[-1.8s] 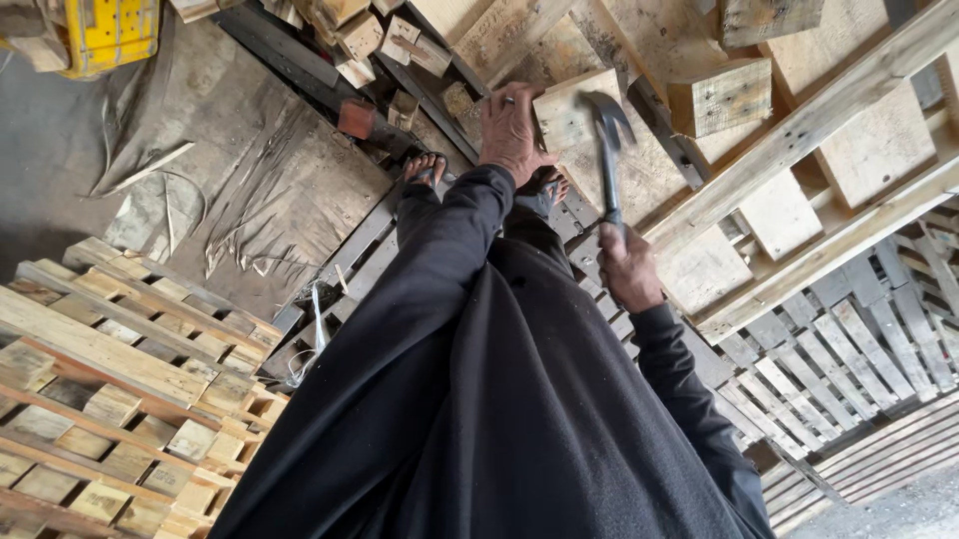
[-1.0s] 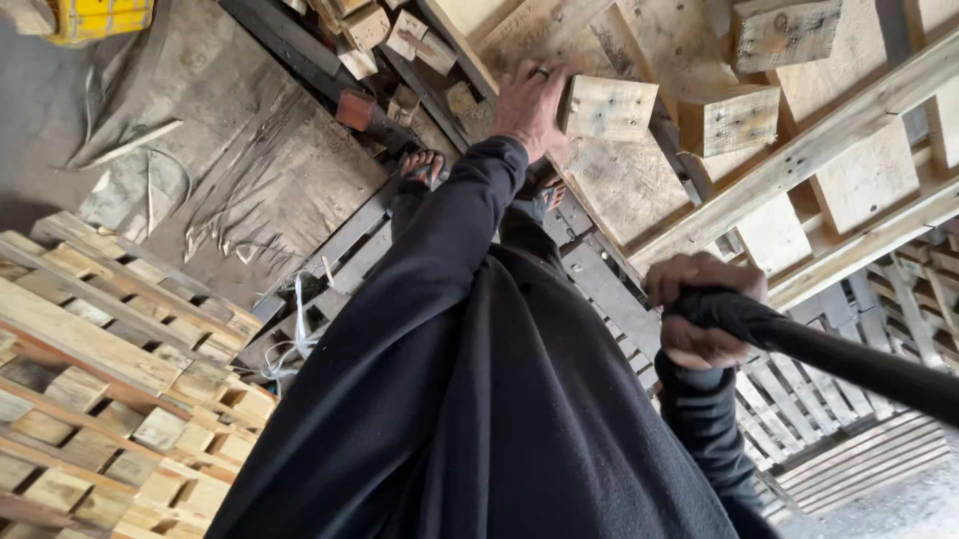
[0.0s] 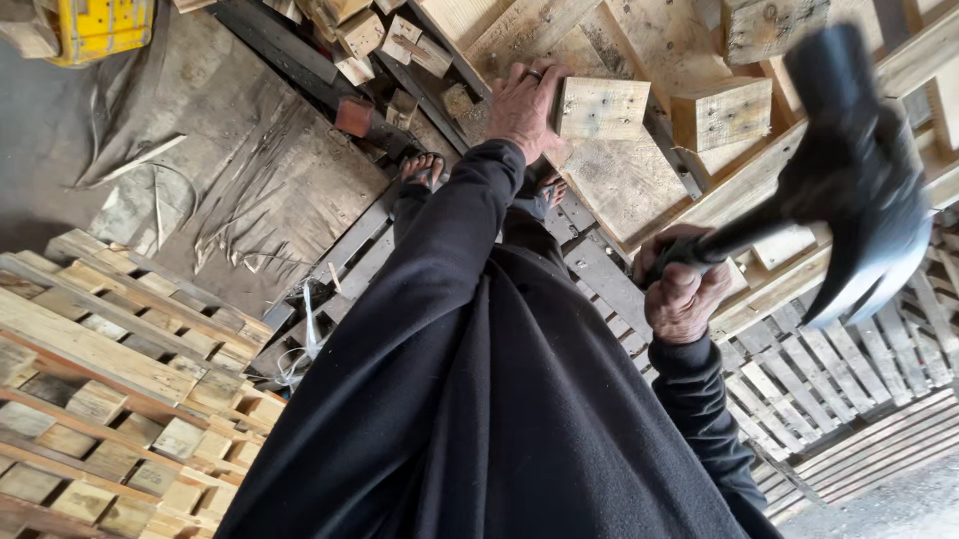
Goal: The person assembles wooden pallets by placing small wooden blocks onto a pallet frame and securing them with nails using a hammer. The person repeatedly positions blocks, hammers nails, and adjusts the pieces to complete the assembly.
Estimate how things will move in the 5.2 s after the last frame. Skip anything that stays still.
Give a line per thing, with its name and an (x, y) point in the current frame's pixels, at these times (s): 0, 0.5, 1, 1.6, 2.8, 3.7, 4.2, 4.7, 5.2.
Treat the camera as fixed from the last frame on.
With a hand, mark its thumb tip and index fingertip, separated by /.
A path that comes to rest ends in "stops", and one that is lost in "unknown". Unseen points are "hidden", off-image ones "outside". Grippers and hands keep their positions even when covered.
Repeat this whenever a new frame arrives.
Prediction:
black claw hammer: (787, 210) (664, 217) (670, 234) (719, 308) stops
wooden block with gray stain: (602, 109) (586, 111) (573, 113) (558, 121) (559, 97) (562, 109) (565, 109) (579, 123) (579, 123)
yellowish wooden block: (724, 114) (724, 114) (724, 114) (700, 122) (616, 157) (602, 165) (596, 156) (614, 233) (601, 215)
weathered wooden block: (775, 27) (775, 27) (775, 27) hidden hidden (650, 209) (691, 329) stops
left hand: (564, 156)/(562, 72) (554, 160)/(548, 77) (555, 159)/(560, 50) (533, 154)/(561, 90) (566, 191)/(619, 126) (552, 181)/(614, 126) (556, 173)/(614, 121) (581, 249)/(640, 220) (568, 226)/(627, 202)
right hand: (677, 277)/(660, 248) (633, 274)/(619, 282) (671, 281)/(669, 282) (683, 148)/(712, 88) unknown

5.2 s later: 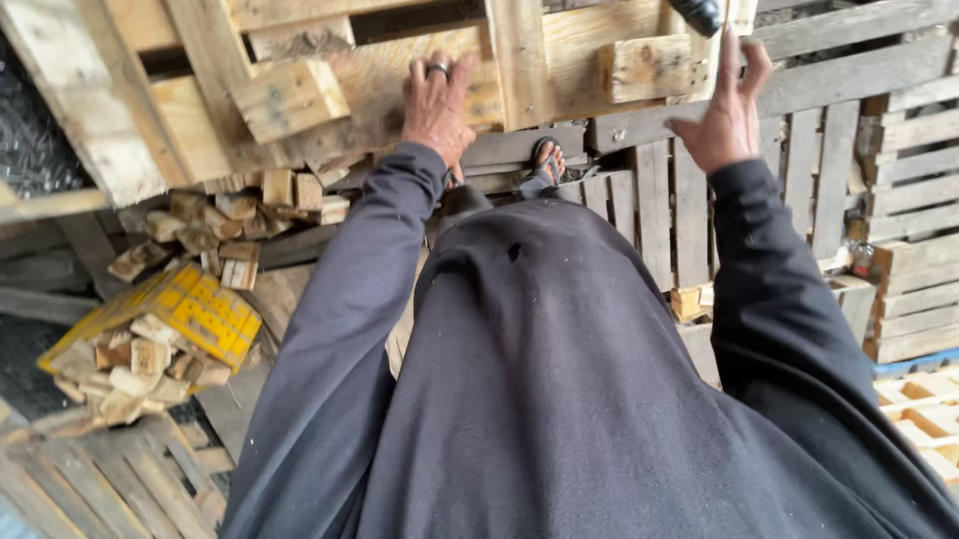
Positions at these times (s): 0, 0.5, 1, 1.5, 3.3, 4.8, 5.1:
wooden block with gray stain: (291, 99) (291, 99) (291, 99) (291, 99) (307, 87) (468, 101) (467, 102)
yellowish wooden block: (465, 94) (464, 96) (470, 91) (476, 82) (433, 8) hidden (310, 124)
weathered wooden block: (653, 69) (653, 69) (637, 58) hidden hidden (656, 61) (656, 61)
left hand: (459, 134)/(464, 58) (350, 79)/(300, 22) (433, 131)/(417, 86) (427, 92)/(437, 102) (418, 42)/outside unknown
right hand: (672, 128)/(731, 42) (650, 129)/(699, 77) (643, 94)/(675, 19) (509, 134)/(506, 22) (434, 143)/(408, 76) (545, 145)/(544, 62) (493, 123)/(443, 68)

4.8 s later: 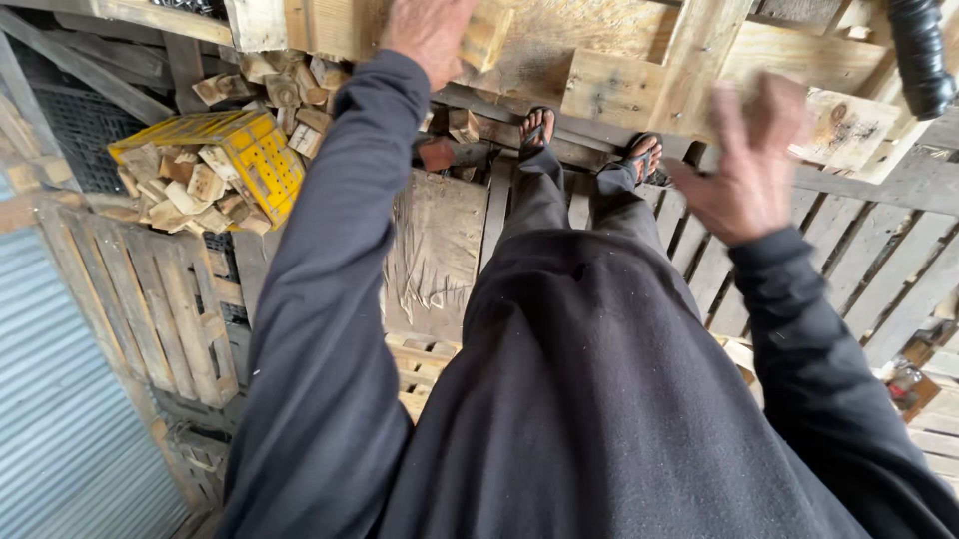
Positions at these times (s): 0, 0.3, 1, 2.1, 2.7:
weathered wooden block: (839, 129) (839, 129) (839, 129) (816, 131) (817, 117)
right hand: (668, 166)/(715, 86) (626, 121)/(606, 46) (629, 121)/(603, 44) (797, 165)/(858, 88) (812, 152)/(874, 61)

